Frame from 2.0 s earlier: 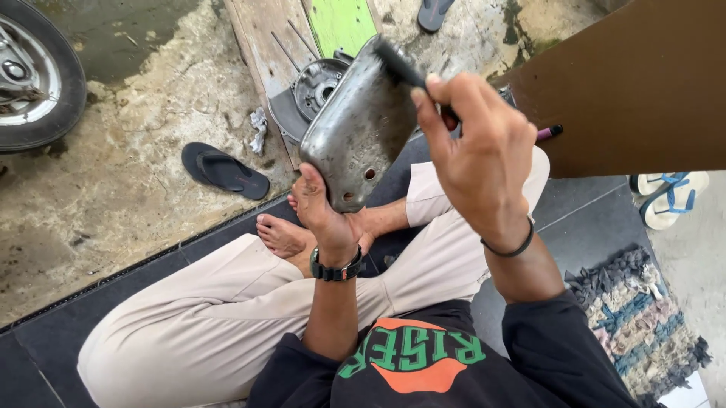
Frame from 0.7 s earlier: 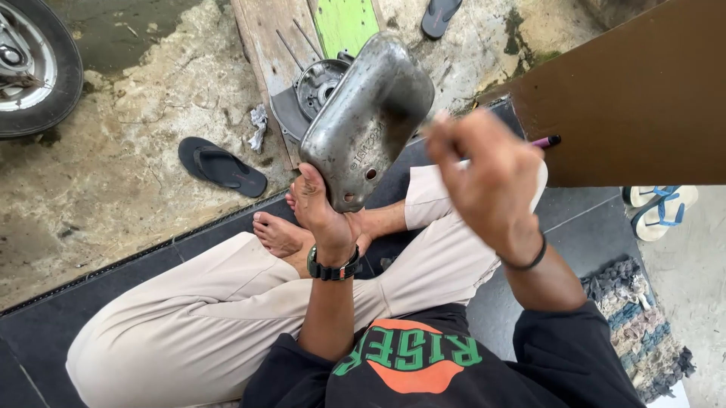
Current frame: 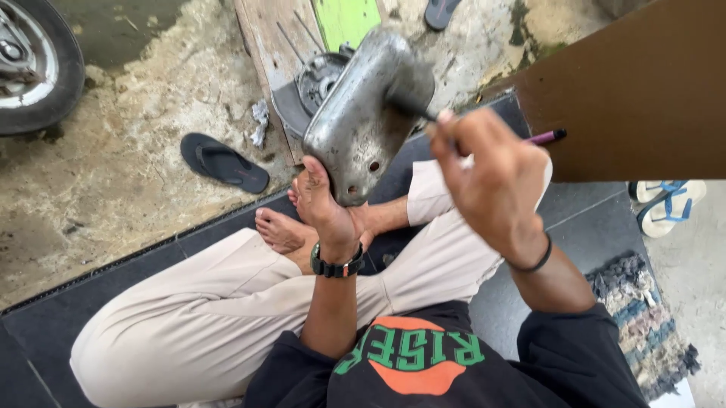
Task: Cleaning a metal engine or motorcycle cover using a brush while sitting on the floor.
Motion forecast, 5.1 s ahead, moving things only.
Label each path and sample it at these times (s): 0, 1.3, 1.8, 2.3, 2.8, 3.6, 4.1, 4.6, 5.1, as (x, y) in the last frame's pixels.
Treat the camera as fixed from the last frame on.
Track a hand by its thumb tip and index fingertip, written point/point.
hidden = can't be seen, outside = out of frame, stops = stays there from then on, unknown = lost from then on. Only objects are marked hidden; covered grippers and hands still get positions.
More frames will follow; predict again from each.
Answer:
gray metal engine cover: (368, 113) (385, 116) (383, 123) (384, 118) (389, 114) (386, 121) (381, 115) (376, 116) (373, 112)
black cleaning brush: (438, 121) (450, 128) (460, 115) (464, 103) (437, 136) (474, 94) (443, 125) (453, 134) (480, 107)
left hand: (305, 170)/(328, 173) (320, 165)/(341, 158) (328, 166)/(341, 192) (326, 164)/(341, 190) (325, 164)/(354, 173) (333, 166)/(344, 193) (319, 162)/(346, 163) (311, 165)/(331, 153) (309, 162)/(333, 145)
right hand: (436, 127)/(450, 135) (386, 156)/(419, 144) (404, 128)/(435, 133) (407, 112)/(445, 109) (386, 135)/(419, 155) (445, 65)/(468, 101) (415, 108)/(431, 133) (427, 114)/(441, 144) (457, 82)/(474, 116)

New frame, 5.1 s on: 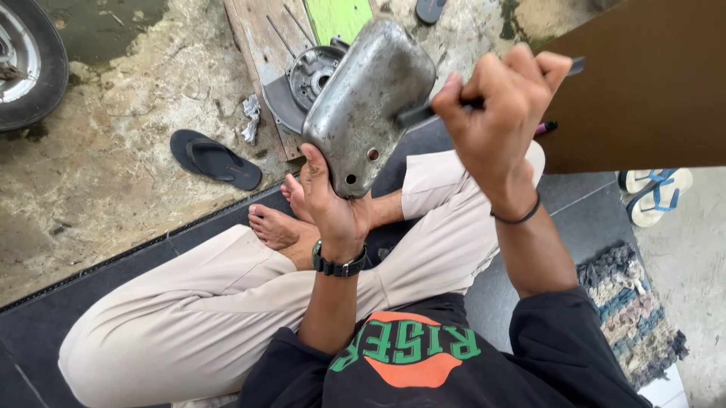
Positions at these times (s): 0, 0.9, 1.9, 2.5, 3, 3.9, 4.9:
black cleaning brush: (476, 100) (470, 110) (440, 121) (453, 100) (456, 106) (448, 115) (455, 107)
left hand: (302, 158)/(326, 139) (304, 151)/(323, 129) (315, 143)/(346, 123) (314, 136)/(333, 120) (299, 136)/(330, 105) (301, 139)/(326, 107) (303, 130)/(334, 105)
right hand: (453, 74)/(470, 109) (447, 87)/(463, 127) (421, 100)/(439, 131) (413, 93)/(421, 87) (424, 81)/(418, 89) (419, 87)/(416, 101) (424, 84)/(422, 98)

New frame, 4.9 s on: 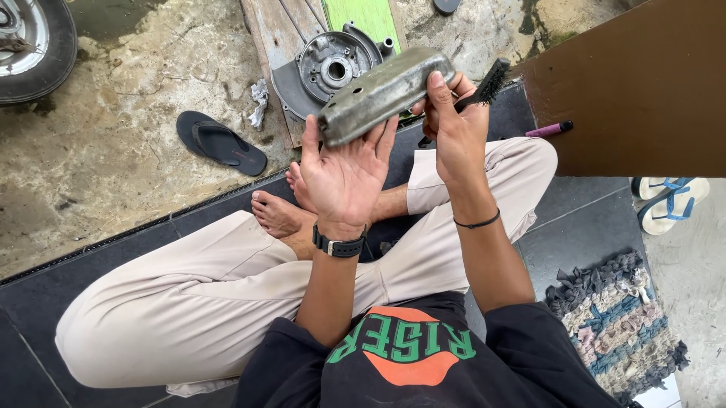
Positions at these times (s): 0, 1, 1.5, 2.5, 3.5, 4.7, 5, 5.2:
gray metal engine cover: (383, 94) (367, 95) (377, 96) (377, 100) (408, 116) (365, 123) stops
black cleaning brush: (467, 102) (482, 88) (420, 118) (482, 94) (435, 55) (434, 92) (457, 91) (451, 102)
left hand: (310, 118)/(343, 94) (297, 138)/(324, 102) (306, 139)/(333, 121) (309, 146)/(309, 131) (312, 122)/(345, 109) (285, 144)/(331, 103) (291, 148)/(323, 116) (287, 148)/(325, 114)
right hand: (438, 77)/(434, 92) (445, 96)/(467, 89) (366, 132)/(396, 124) (424, 94)/(466, 96) (418, 115)/(422, 40) (395, 106)/(407, 70) (450, 85)/(438, 71) (437, 102)/(443, 93)

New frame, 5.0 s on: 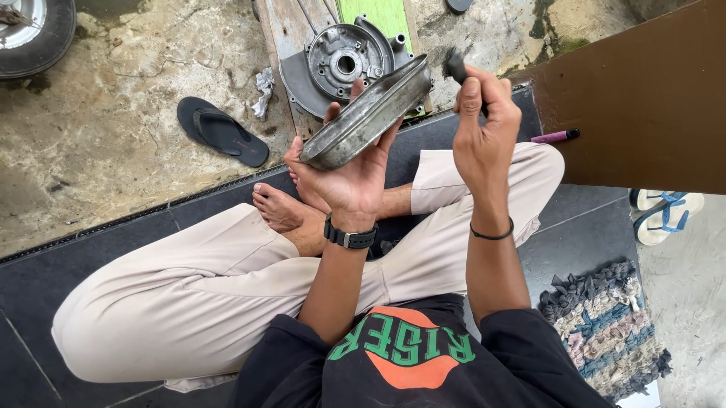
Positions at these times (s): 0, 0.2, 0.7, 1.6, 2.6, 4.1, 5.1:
black cleaning brush: (472, 88) (466, 99) (466, 105) (416, 141) (427, 128) (393, 167) (397, 166)
left hand: (297, 138)/(332, 107) (293, 139)/(334, 105) (299, 135)/(336, 104) (290, 147)/(318, 112) (293, 147)/(323, 115) (290, 149)/(318, 123) (288, 150)/(317, 124)
right hand: (466, 81)/(453, 67) (452, 98)/(457, 90) (467, 115)/(464, 97) (429, 169)/(431, 144) (442, 154)/(443, 156) (411, 188)/(411, 183) (420, 195)/(416, 174)

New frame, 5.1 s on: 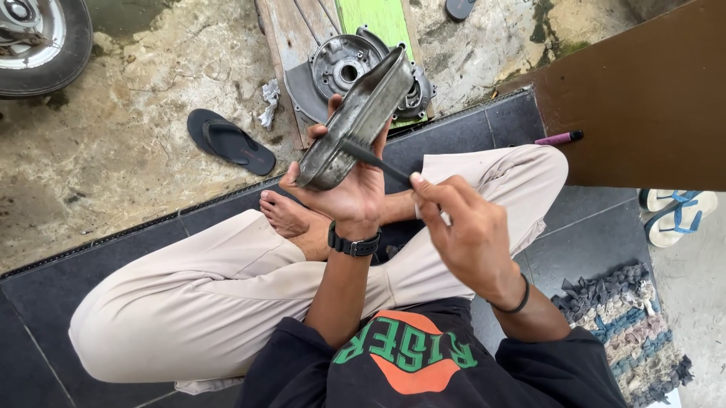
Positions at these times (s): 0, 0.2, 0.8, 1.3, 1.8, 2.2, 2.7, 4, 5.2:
black cleaning brush: (397, 173) (421, 147) (434, 129) (389, 189) (431, 131) (438, 121) (398, 174) (427, 138) (440, 124)
right hand: (420, 201)/(416, 181) (436, 178)/(439, 171) (454, 159)/(457, 143) (416, 213)/(411, 193) (449, 153)/(452, 142) (453, 145)/(457, 134) (413, 189)/(412, 193) (445, 154)/(439, 160) (456, 140)/(453, 146)

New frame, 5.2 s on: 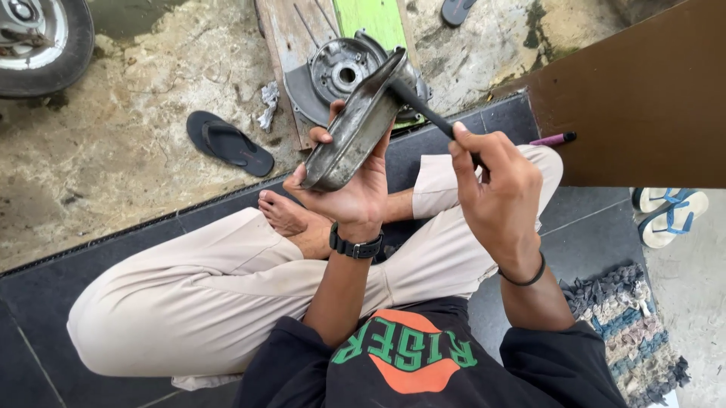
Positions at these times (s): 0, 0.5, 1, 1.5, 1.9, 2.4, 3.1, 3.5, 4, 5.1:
black cleaning brush: (438, 122) (430, 135) (391, 173) (383, 179) (384, 184) (429, 139) (383, 193) (386, 189) (404, 170) (388, 187)
right hand: (454, 139)/(451, 144) (444, 154)/(439, 158) (410, 192)/(410, 196) (408, 201)/(406, 199) (412, 210)/(408, 206) (447, 155)/(442, 153) (407, 212)/(405, 213) (401, 203)/(403, 204) (418, 183)/(422, 190) (407, 205)/(408, 211)

